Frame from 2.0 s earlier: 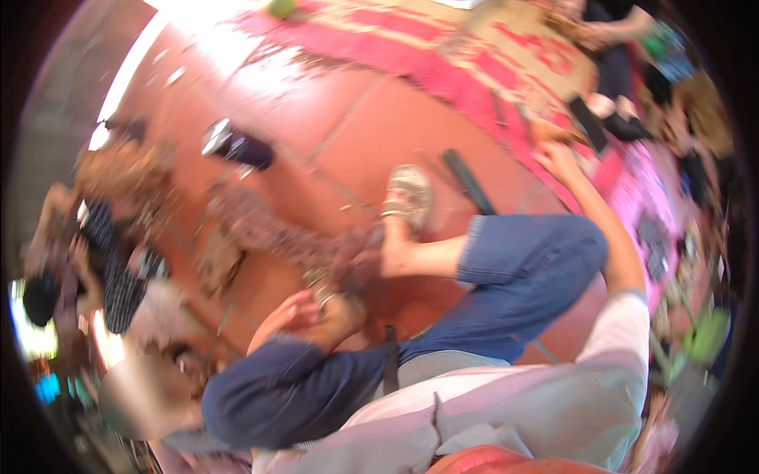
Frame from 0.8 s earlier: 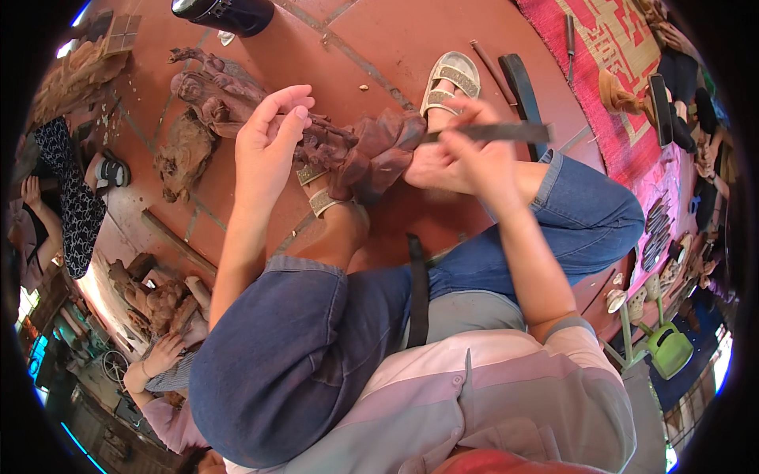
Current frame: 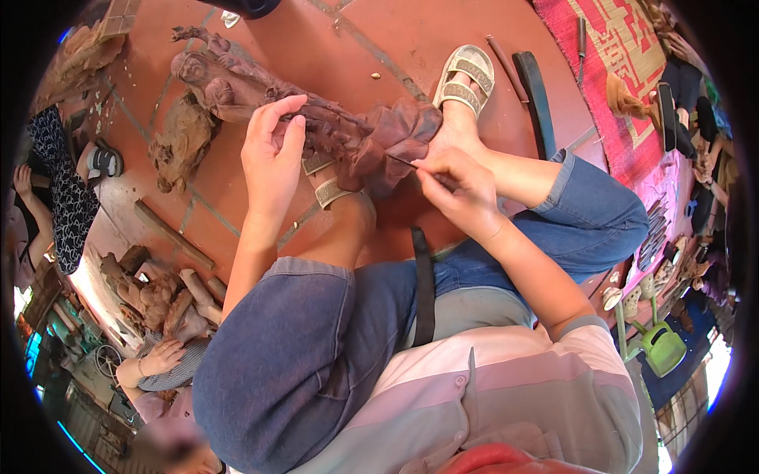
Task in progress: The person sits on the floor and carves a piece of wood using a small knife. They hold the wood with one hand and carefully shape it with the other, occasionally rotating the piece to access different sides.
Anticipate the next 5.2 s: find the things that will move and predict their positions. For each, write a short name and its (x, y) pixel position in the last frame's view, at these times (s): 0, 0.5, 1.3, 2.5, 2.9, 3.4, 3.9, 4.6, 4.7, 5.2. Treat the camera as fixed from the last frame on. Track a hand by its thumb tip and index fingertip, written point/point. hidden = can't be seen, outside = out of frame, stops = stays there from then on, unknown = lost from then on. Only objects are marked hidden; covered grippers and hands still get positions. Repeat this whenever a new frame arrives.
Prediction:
flat steel carving knife: (429, 173) (430, 198) (418, 196) (434, 206) (439, 200) (478, 282) (499, 252) (473, 250) (469, 248) (410, 213)
left hand: (300, 121)/(302, 101) (304, 132)/(308, 118) (314, 138)/(321, 121) (310, 146)/(318, 133) (146, 248)/(155, 219) (412, 234)/(424, 212) (413, 239)/(411, 213) (416, 220)/(434, 208) (409, 215)/(425, 204) (377, 172)/(378, 144)
right hand: (422, 177)/(426, 170) (409, 187)/(413, 185) (404, 187)/(407, 184) (414, 188)/(415, 185) (425, 196)/(411, 186) (450, 235)/(443, 254) (487, 242)/(494, 241) (470, 250)/(471, 255) (458, 242)/(447, 237) (389, 212)/(390, 188)

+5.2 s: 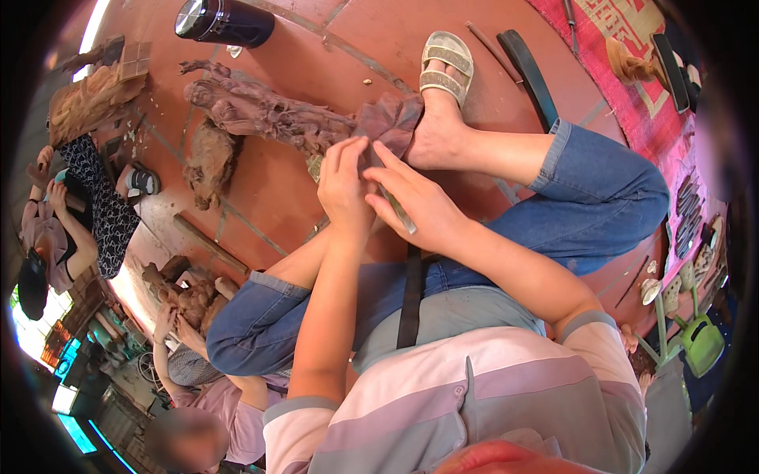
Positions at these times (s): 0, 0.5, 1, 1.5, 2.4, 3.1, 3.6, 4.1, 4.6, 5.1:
flat steel carving knife: (393, 201) (422, 197) (412, 185) (414, 194) (416, 189) (407, 190) (414, 187) (401, 178) (408, 199) (410, 200)
left hand: (371, 170)/(365, 143) (393, 174)/(386, 144) (392, 168)/(379, 142) (400, 172)/(388, 149) (402, 175)/(393, 152) (394, 173)/(388, 152) (399, 178)/(396, 157) (385, 166)/(378, 142) (392, 172)/(384, 153) (388, 172)/(383, 151)
right hand: (377, 203)/(376, 181) (406, 192)/(397, 183) (399, 187)/(389, 177) (406, 196)/(396, 188) (405, 193)/(396, 178) (401, 197)/(391, 178) (409, 196)/(396, 178) (399, 193)/(389, 176) (400, 200)/(389, 180) (399, 200)/(387, 181)

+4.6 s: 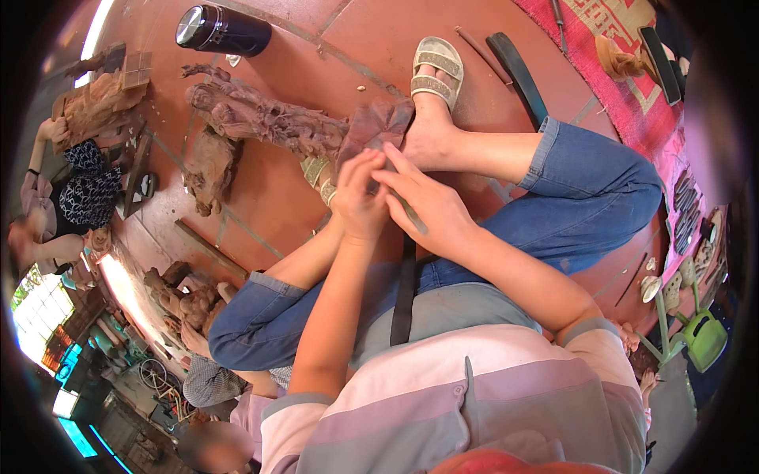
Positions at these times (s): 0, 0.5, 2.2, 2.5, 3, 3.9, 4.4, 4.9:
flat steel carving knife: (402, 201) (404, 203) (376, 200) (385, 198) (377, 197) (373, 199) (387, 204) (377, 202)
left hand: (386, 176)/(378, 157) (383, 176)/(377, 156) (376, 173)/(364, 155) (377, 175)/(370, 155) (378, 174)/(372, 155) (372, 166)/(363, 152) (380, 177)/(375, 160) (375, 174)/(368, 159)
right hand: (394, 202)/(382, 184) (392, 203)/(381, 185) (379, 208)/(367, 192) (385, 207)/(374, 194) (378, 201)/(369, 185) (374, 201)/(361, 182) (384, 208)/(373, 190) (380, 208)/(369, 196)

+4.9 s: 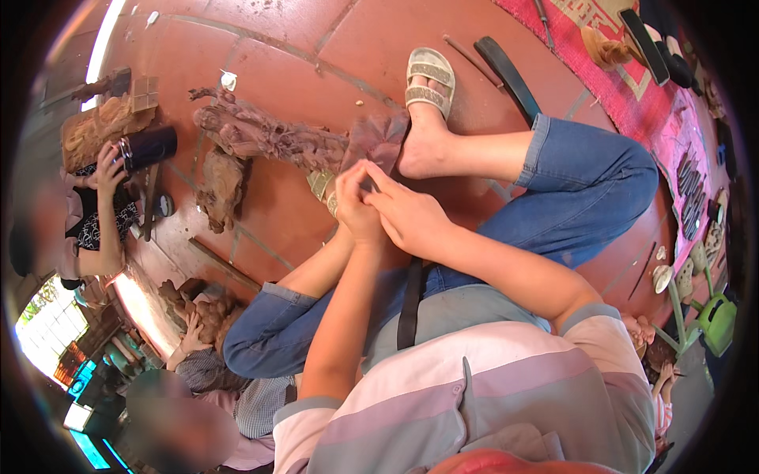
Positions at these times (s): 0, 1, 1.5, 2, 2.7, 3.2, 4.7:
flat steel carving knife: (381, 209) hidden hidden hidden hidden hidden (419, 183)
left hand: (378, 182)/(369, 168) (373, 170)/(368, 154) (373, 162)/(370, 146) (363, 150)/(352, 137) (361, 157)/(357, 154) (362, 150)/(358, 145) (398, 168)/(391, 153)
right hand: (383, 214)/(372, 203) (374, 196)/(364, 182) (378, 177)/(368, 169) (364, 170)/(357, 163) (363, 181)/(358, 173) (365, 182)/(357, 169) (406, 185)/(393, 168)

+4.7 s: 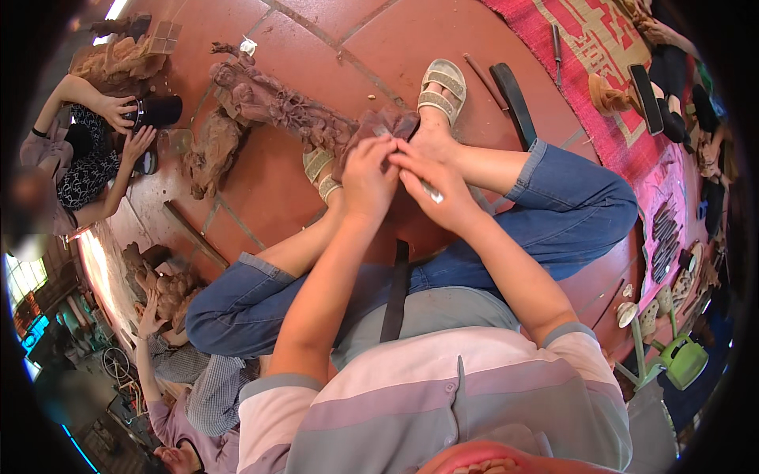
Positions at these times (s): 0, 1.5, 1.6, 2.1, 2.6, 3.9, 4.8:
flat steel carving knife: (417, 180) (411, 181) (413, 158) (434, 119) (437, 122) (435, 107) (408, 114)
left hand: (398, 164)/(395, 148) (391, 167)/(392, 151) (391, 153)/(391, 137) (422, 174)/(400, 142) (430, 165)/(405, 119) (425, 154)/(387, 111) (422, 156)/(385, 114)
right hand: (407, 178)/(397, 161) (403, 180)/(395, 164) (404, 155)/(398, 144) (429, 115)/(429, 109) (423, 114)/(424, 113) (405, 107)/(403, 109) (400, 115)/(400, 111)

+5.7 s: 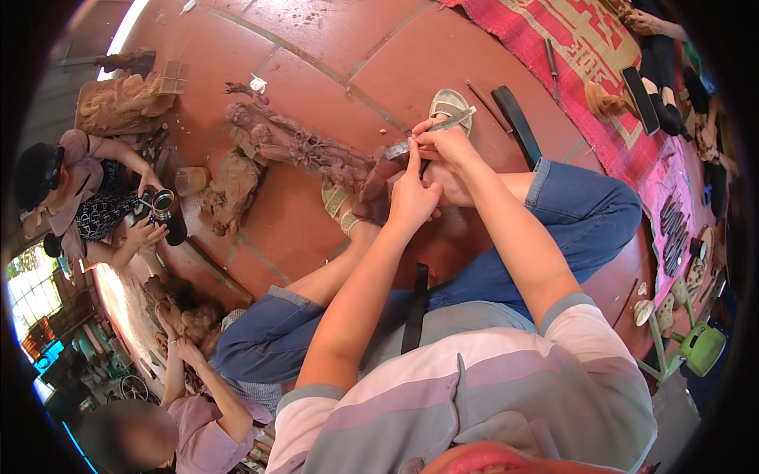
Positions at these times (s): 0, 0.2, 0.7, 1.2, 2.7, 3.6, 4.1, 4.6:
flat steel carving knife: (431, 133) (438, 128) (430, 133) (430, 127) (455, 135) (488, 186) (598, 100) (496, 126)
left hand: (436, 187)/(407, 142) (439, 183)/(410, 140) (440, 180)/(403, 140) (431, 177)/(403, 136) (448, 176)/(448, 169) (438, 203)/(441, 181) (407, 219)/(391, 183) (422, 218)/(419, 191)
right hand: (418, 138)/(418, 132) (419, 135)/(418, 130) (414, 136)/(415, 130) (414, 136)/(415, 125) (627, 107)/(639, 99) (486, 188)/(464, 173) (614, 106)/(618, 101) (500, 111)/(479, 112)

